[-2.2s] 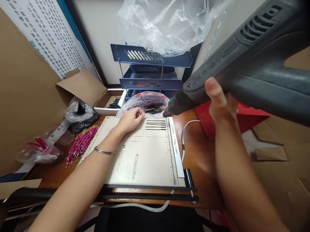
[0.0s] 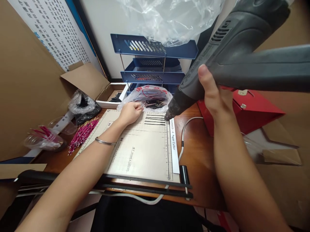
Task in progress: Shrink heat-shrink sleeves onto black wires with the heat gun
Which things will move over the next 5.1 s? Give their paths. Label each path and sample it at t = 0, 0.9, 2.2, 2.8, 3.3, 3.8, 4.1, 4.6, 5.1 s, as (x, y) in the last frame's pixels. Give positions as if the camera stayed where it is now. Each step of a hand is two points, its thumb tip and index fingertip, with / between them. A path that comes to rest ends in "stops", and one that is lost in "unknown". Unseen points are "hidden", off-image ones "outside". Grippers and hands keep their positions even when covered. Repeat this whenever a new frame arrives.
dark gray heat gun: (230, 57) (228, 52) (228, 55) (234, 56) (242, 45) (236, 52) (249, 48) (261, 44) (263, 43)
left hand: (142, 108)/(133, 111) (143, 108)/(134, 110) (145, 105)/(136, 112) (148, 108)/(148, 107) (149, 109)/(147, 112) (146, 111)/(145, 112) (150, 110)/(147, 115) (153, 113)/(157, 108) (151, 107)/(150, 109)
right hand: (198, 66)/(205, 55) (198, 66)/(205, 53) (199, 69)/(205, 57) (201, 67)/(210, 53) (213, 59)/(215, 50) (204, 66)/(210, 56) (210, 63)/(220, 52) (221, 57)/(229, 47) (229, 58)/(231, 47)

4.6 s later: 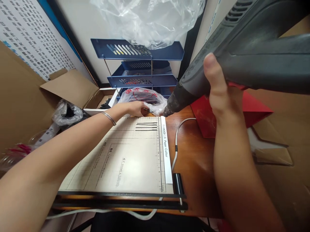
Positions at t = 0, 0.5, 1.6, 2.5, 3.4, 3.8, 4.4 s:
dark gray heat gun: (242, 45) (244, 44) (213, 58) (216, 50) (213, 52) (223, 47) (226, 48)
clear plastic bag with red print, holding wires: (144, 101) (144, 101) (137, 103) stops
left hand: (145, 118)/(150, 112) (143, 112)/(142, 114) (138, 122)/(140, 114) (139, 134)/(138, 135) (149, 132)/(145, 118) (145, 127)/(143, 115) (142, 134)/(143, 121)
right hand: (204, 60)/(212, 49) (211, 62)/(214, 49) (182, 69)/(189, 58) (189, 64)/(192, 50) (185, 66)/(189, 56) (191, 62)/(193, 52) (194, 59)/(196, 44)

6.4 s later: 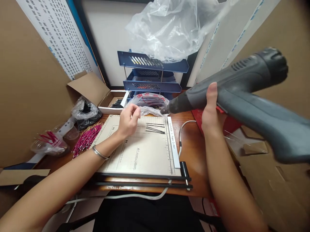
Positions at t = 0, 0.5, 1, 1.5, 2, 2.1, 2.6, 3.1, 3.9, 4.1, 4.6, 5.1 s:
dark gray heat gun: (236, 85) (210, 105) (210, 118) (206, 118) (206, 119) (206, 118) (205, 114) stops
left hand: (139, 108)/(140, 114) (223, 135)/(224, 117) (208, 154)/(203, 153) (155, 124)/(149, 125) (154, 127)/(155, 128) (154, 127)/(155, 128) (154, 128)/(154, 129) (155, 132)/(155, 131) (155, 134)/(149, 138) (155, 133)/(148, 137) (156, 133)/(150, 131) (151, 129)/(150, 131)
right hand: (217, 88)/(218, 80) (230, 104)/(208, 98) (217, 119)/(202, 106) (213, 124)/(199, 110) (206, 122)/(196, 113) (208, 124)/(195, 113) (175, 104)/(172, 113) (165, 116)/(169, 119) (163, 125)/(167, 126) stops

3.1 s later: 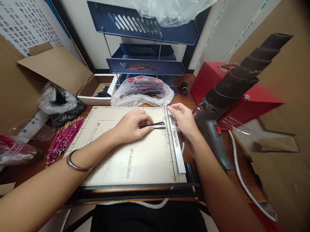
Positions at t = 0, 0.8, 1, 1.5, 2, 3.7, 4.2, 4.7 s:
bunch of black wires: (155, 125) (155, 123) (153, 123) (152, 123) (150, 120) hidden hidden hidden
left hand: (153, 126)/(152, 125) (153, 129)/(145, 134) (152, 128)/(145, 133) (154, 128)/(146, 125) (147, 122)/(146, 124) (94, 83)/(91, 83) (109, 85)/(108, 85) (139, 92)/(133, 95)
right hand: (165, 105)/(169, 109) (163, 117)/(167, 118) (163, 117)/(167, 118) (162, 116)/(167, 119) (162, 116)/(167, 119) (169, 109)/(172, 112) (171, 109)/(172, 113) (166, 112)/(168, 118)

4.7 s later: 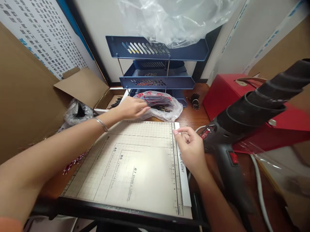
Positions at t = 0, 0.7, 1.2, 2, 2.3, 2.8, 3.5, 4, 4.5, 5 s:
bunch of black wires: hidden hidden hidden hidden hidden (155, 108) (157, 137) (160, 136) (162, 136) (163, 136)
left hand: (147, 107)/(141, 110) (155, 115)/(159, 112) (156, 112)/(157, 113) (150, 106)/(150, 109) (151, 107)/(149, 110) (151, 108)/(149, 111) (153, 139)/(151, 135) (161, 135)/(159, 134) (162, 135)/(161, 135) (165, 133)/(163, 133)
right hand: (172, 131)/(175, 135) (174, 130)/(176, 136) (175, 129)/(177, 137) (173, 130)/(175, 137) (175, 129)/(176, 136) (177, 129)/(178, 136) (175, 134)/(174, 132) (174, 134)/(171, 130) (172, 135)/(170, 135) (170, 133)/(170, 135)

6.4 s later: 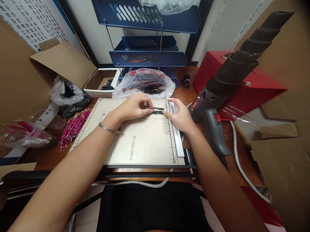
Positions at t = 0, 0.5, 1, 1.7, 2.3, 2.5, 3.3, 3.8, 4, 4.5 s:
left hand: (152, 111)/(151, 111) (153, 113)/(153, 113) (159, 108)/(158, 109) (159, 114)/(157, 115) (159, 114)/(157, 116) (160, 116)/(156, 117) (160, 115)/(155, 115) (157, 108)/(156, 110) (158, 109)/(157, 111) (157, 111)/(157, 113)
right hand: (164, 111)/(166, 101) (164, 111)/(166, 101) (168, 108)/(168, 101) (164, 117)/(165, 109) (167, 117)/(166, 113) (167, 113)/(167, 113) (165, 112)/(167, 106) (165, 111)/(166, 102) (166, 110)/(166, 102) (168, 110)/(169, 106)

